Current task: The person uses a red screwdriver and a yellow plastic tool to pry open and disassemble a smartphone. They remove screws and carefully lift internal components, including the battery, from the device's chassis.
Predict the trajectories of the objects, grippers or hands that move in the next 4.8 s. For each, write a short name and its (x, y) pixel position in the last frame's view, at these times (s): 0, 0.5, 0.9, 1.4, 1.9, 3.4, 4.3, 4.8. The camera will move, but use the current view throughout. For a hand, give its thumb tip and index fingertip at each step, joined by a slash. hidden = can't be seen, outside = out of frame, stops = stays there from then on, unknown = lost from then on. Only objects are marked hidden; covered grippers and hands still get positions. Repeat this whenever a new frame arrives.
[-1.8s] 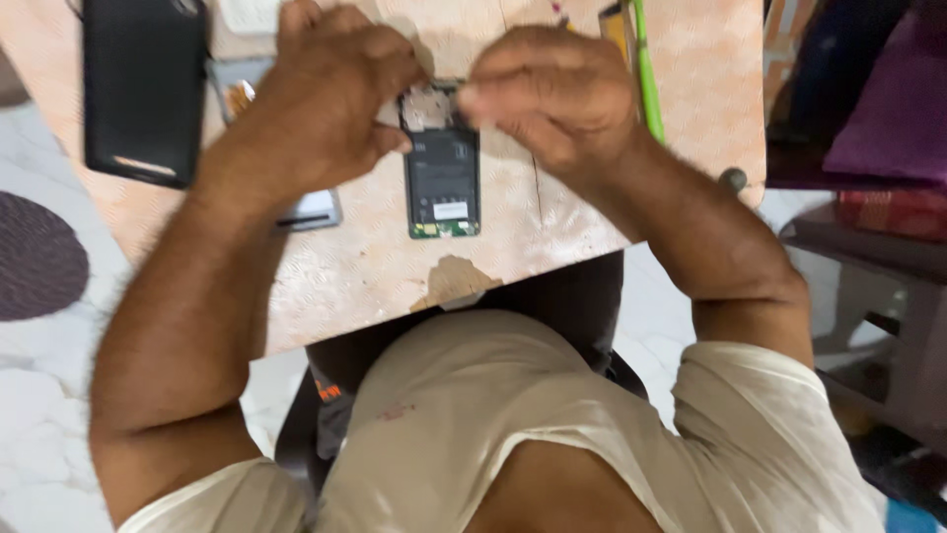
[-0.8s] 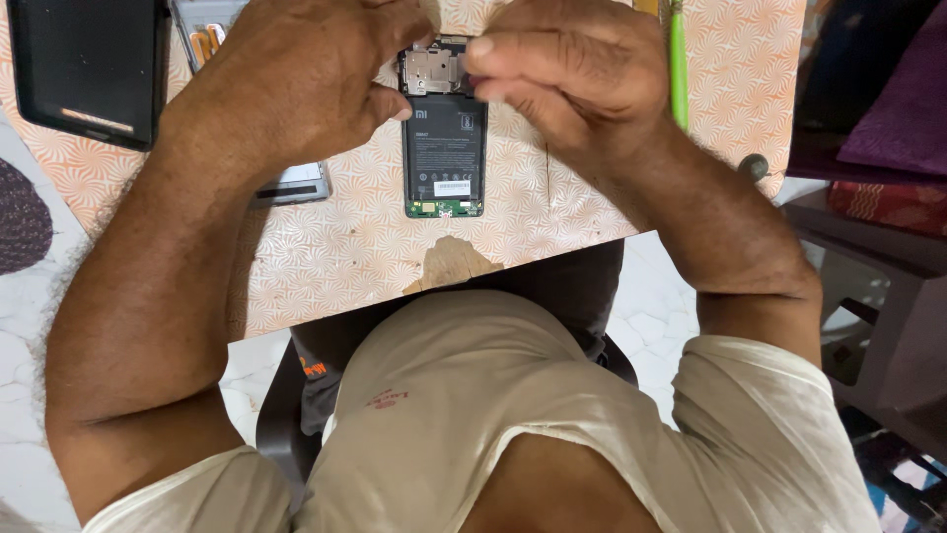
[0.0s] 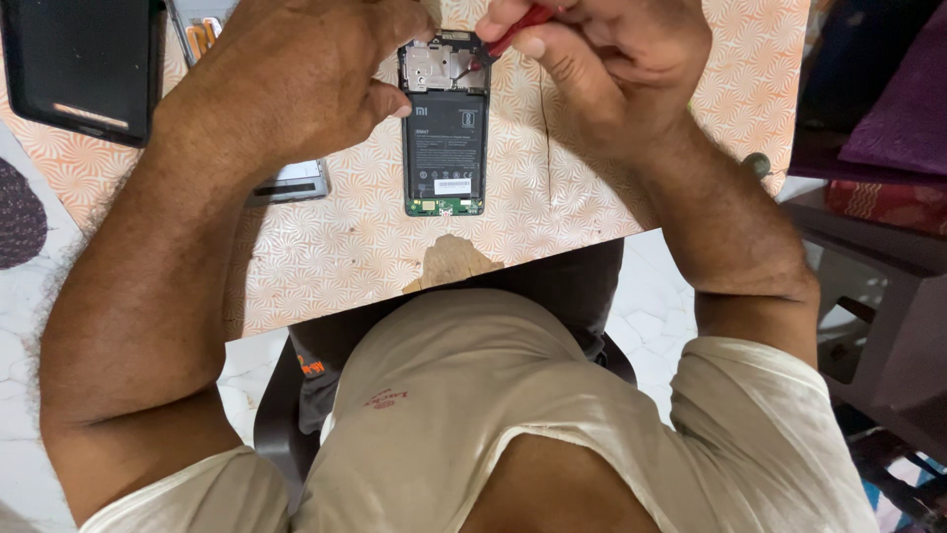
red screwdriver: (515, 30) (520, 25) (521, 22) (516, 28) (512, 41) (497, 47) stops
left hand: (410, 104)/(419, 35) (416, 109)/(420, 34) (419, 110)/(430, 24) (420, 115)/(431, 31) (423, 116)/(439, 29) (428, 120)/(429, 50) stops
right hand: (530, 20)/(517, 8) (527, 29)/(558, 33) (526, 21)/outside (525, 20)/outside (525, 47)/outside (497, 66)/outside (497, 66)/(524, 0) (490, 59)/outside

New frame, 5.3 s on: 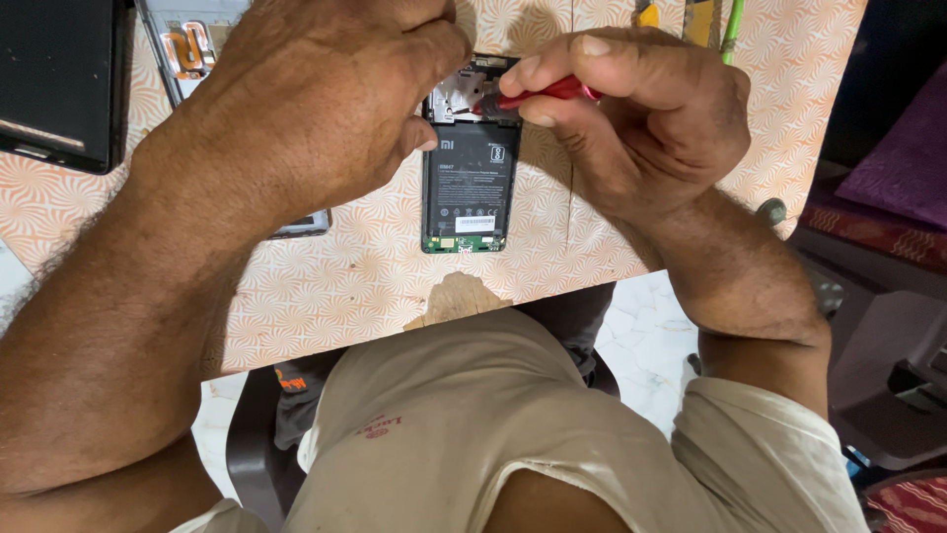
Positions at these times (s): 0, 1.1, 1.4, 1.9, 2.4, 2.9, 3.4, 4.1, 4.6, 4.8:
red screwdriver: (539, 93) (478, 149) (495, 130) (540, 105) (536, 101) (532, 103) (529, 87) (534, 90) stops
left hand: (436, 149)/(450, 67) (435, 136)/(447, 67) (430, 131)/(429, 72) (433, 141)/(427, 77) (435, 138)/(430, 74) (434, 141)/(426, 73) (432, 144)/(419, 77) stops
right hand: (534, 107)/(589, 49) (467, 192)/(491, 156) (457, 138)/(504, 86) (510, 110)/(592, 58) (504, 112)/(576, 59) (501, 117)/(569, 58) (510, 102)/(574, 45) (519, 99)/(582, 56) (514, 94)/(583, 52) (515, 89)/(585, 51)

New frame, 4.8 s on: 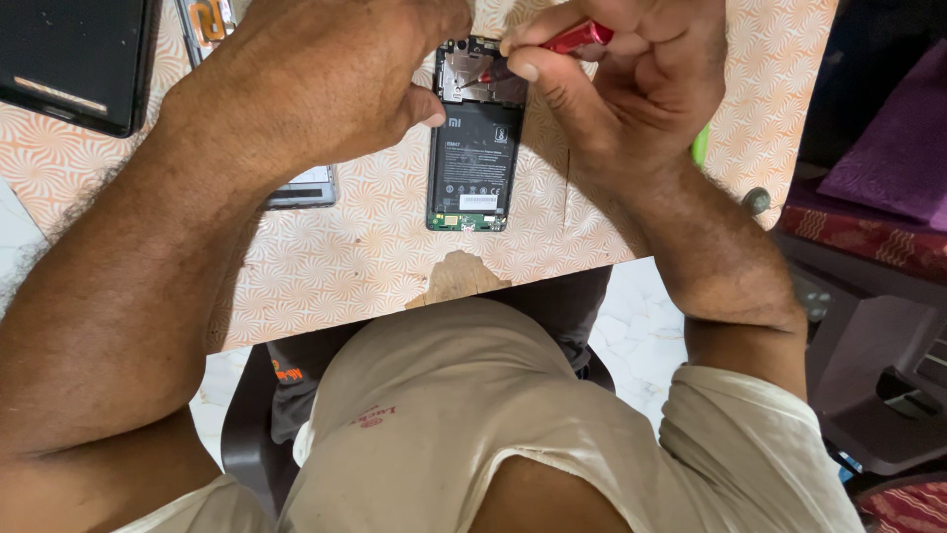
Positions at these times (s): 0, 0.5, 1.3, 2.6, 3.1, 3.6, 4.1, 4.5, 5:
red screwdriver: (550, 46) (546, 48) (554, 39) (573, 30) (571, 119) (570, 171) stops
yellow plastic utility knife: (647, 13) (647, 13) (647, 13) (647, 13) (647, 13) (637, 24) (590, 141) (585, 92) (577, 98)
left hand: (448, 120)/(438, 51) (451, 119)/(436, 51) (452, 117)/(443, 47) (445, 119)/(462, 53) (454, 108)/(481, 36) (441, 113)/(466, 35) (445, 113)/(466, 35) (447, 115)/(466, 43) (449, 116)/(467, 42)
right hand: (527, 54)/(595, 12) (521, 50)/(586, 4) (529, 51)/(591, 22) (583, 5)/outside (544, 104)/(550, 76) (615, 86)/(609, 45) (523, 119)/(528, 100) (522, 99)/(533, 77) (516, 106)/(524, 85)

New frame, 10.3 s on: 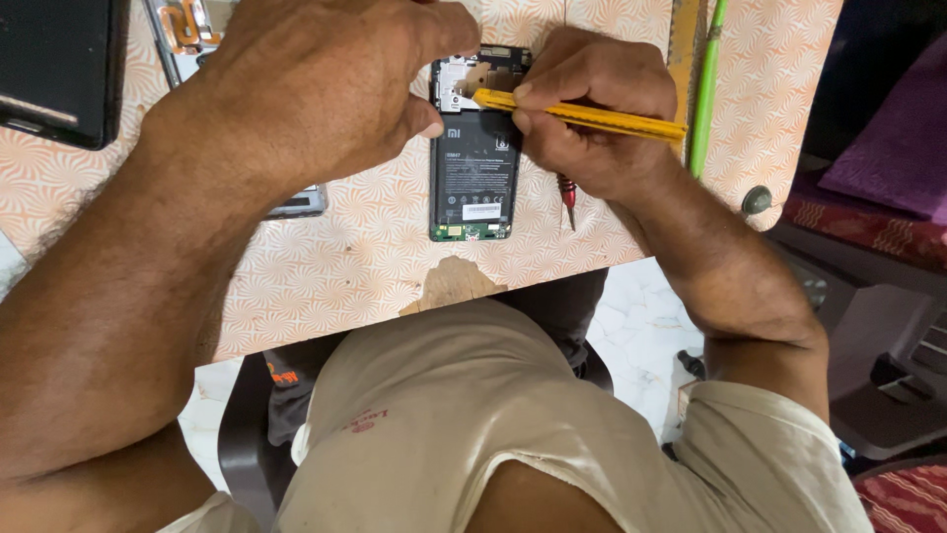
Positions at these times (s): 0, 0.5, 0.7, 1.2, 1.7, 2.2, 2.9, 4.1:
yellow plastic utility knife: (579, 116) (569, 122) (566, 123) (564, 128) (566, 130) (567, 127) (575, 121) (672, 121)
left hand: (439, 126)/(454, 49) (438, 130)/(453, 54) (439, 129)/(454, 53) (439, 127)/(453, 55) (441, 127)/(452, 56) (438, 127)/(445, 63) (439, 128)/(442, 67) (441, 131)/(456, 56)
right hand: (510, 112)/(524, 102) (506, 116)/(519, 105) (503, 116)/(517, 107) (501, 120)/(512, 113) (501, 116)/(513, 110) (503, 120)/(518, 110) (510, 121)/(523, 109) (600, 78)/(618, 70)

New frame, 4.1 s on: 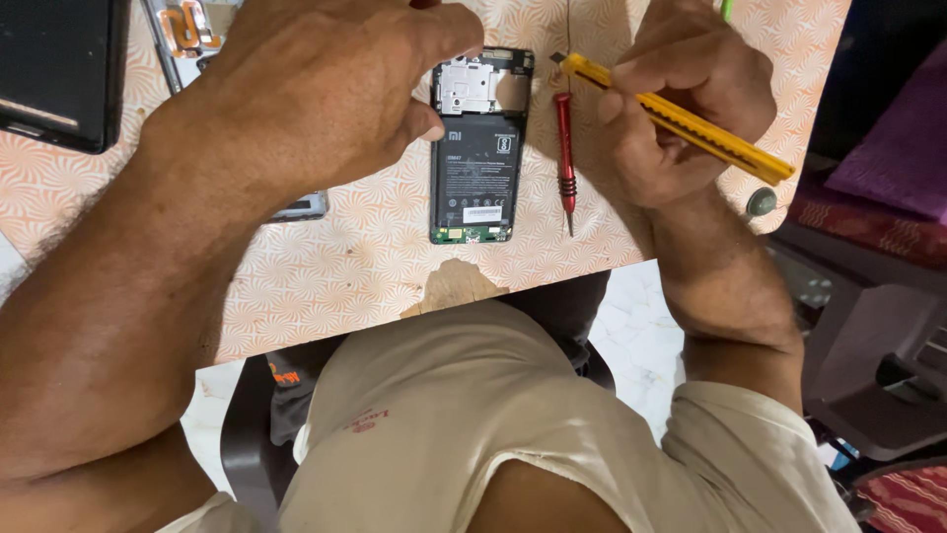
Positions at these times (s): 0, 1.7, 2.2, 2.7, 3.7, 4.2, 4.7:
red screwdriver: (565, 160) (565, 160) (565, 160) (541, 146) (512, 117) (508, 118) (495, 146)
yellow plastic utility knife: (675, 120) (753, 101) (582, 147) (553, 118) stops
right hand: (603, 76)/(620, 68) (699, 31)/(701, 22) (596, 109)/(581, 91) (546, 147)/(554, 86) (527, 96)/(586, 51) (526, 106)/(592, 63) (503, 132)/(571, 94)

